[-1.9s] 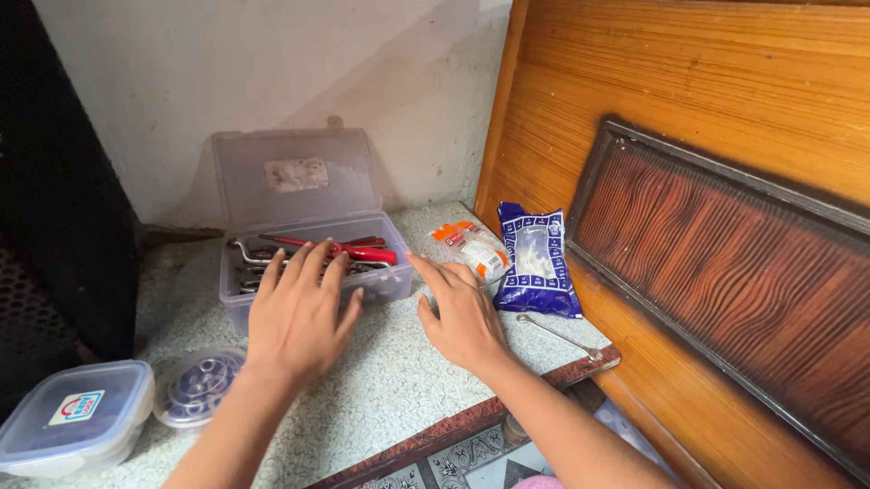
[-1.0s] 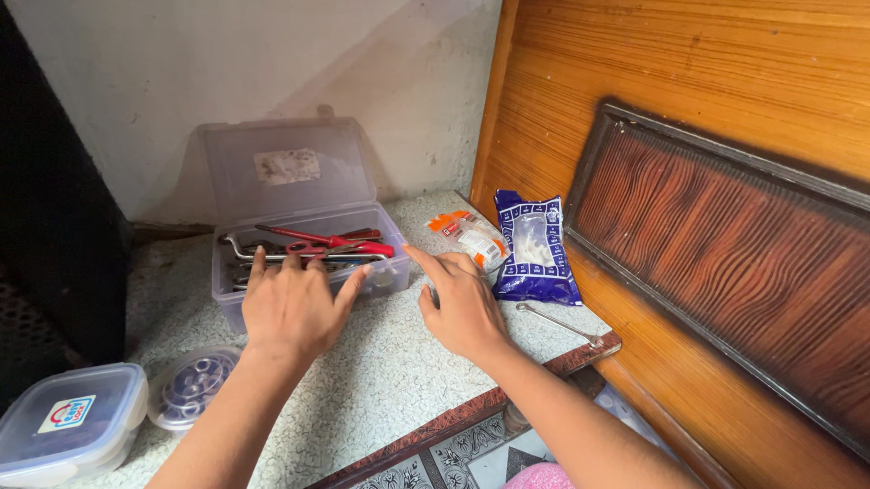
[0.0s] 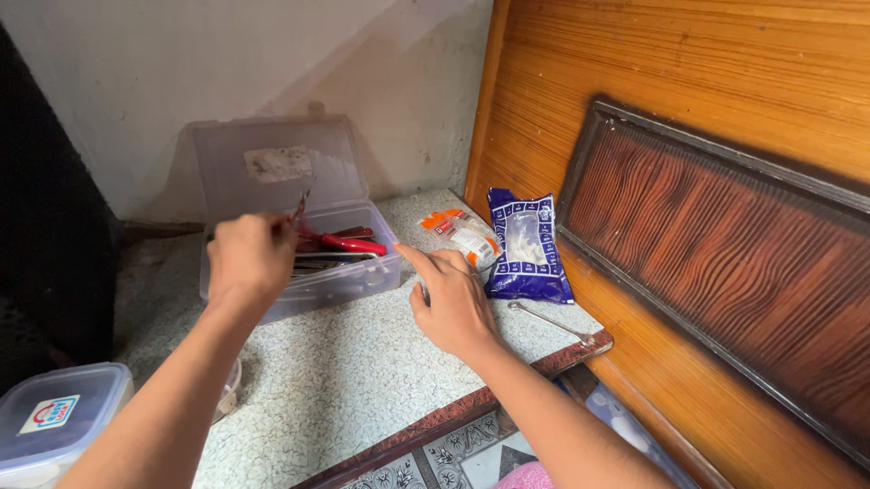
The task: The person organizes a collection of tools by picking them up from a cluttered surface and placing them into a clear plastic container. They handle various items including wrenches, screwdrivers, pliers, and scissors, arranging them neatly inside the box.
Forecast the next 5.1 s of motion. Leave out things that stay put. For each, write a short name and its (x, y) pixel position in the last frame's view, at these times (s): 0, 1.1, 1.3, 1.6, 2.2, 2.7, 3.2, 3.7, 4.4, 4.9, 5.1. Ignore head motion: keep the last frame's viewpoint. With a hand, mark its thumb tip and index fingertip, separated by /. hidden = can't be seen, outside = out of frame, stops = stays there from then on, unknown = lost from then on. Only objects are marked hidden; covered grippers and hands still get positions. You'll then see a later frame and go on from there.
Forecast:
small red-handled scissors: (295, 223) (424, 293) (446, 320) (446, 320) (446, 320) (446, 320) (446, 320) (444, 326) (441, 333) (392, 328) (343, 321)
small silver wrench: (551, 323) (551, 323) (547, 318) (542, 310) (511, 285) (400, 219) hidden hidden hidden hidden hidden
left hand: (291, 230)/(289, 223) (400, 276)/(405, 268) (401, 309)/(408, 293) (419, 327)/(420, 293) (377, 335)/(385, 277) (333, 324)/(302, 254) (321, 322)/(284, 261) (318, 334)/(282, 263) (311, 340)/(281, 267) (338, 345)/(329, 304) (293, 331)/(305, 315)
right hand: (417, 288)/(401, 245) (452, 309)/(432, 273) (497, 304)/(487, 294) (539, 324)/(554, 309) (541, 297)/(539, 286) (418, 230)/(408, 221) (330, 244)/(313, 243) (369, 258)/(354, 240) (439, 345)/(460, 330) (392, 334)/(400, 324) (348, 319)/(345, 309)

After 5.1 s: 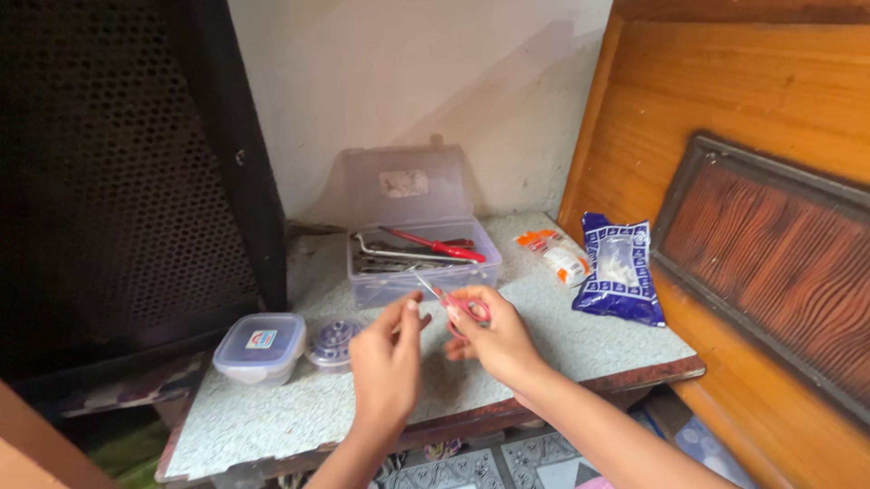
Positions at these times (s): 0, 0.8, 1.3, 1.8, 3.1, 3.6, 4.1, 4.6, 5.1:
small red-handled scissors: (455, 304) (201, 409) outside outside outside hidden hidden hidden hidden
left hand: (414, 310)/(420, 302) (216, 372)/(251, 353) outside outside outside/(75, 483) (266, 380)/(281, 347) (354, 337)/(349, 322) (346, 369)/(353, 340) outside/(346, 436)
right hand: (452, 311)/(449, 303) (266, 367)/(257, 365) outside outside outside (419, 317)/(407, 309) (437, 338)/(429, 335) (437, 358)/(428, 337) (394, 472)/(406, 411)

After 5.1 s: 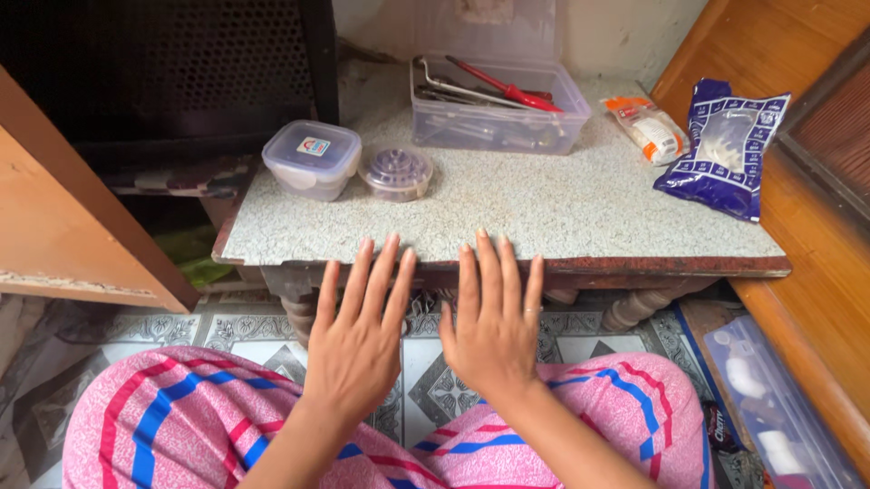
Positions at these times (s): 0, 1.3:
left hand: (397, 320)/(405, 259) (404, 344)/(427, 308)
right hand: (445, 304)/(469, 248) (424, 357)/(417, 348)

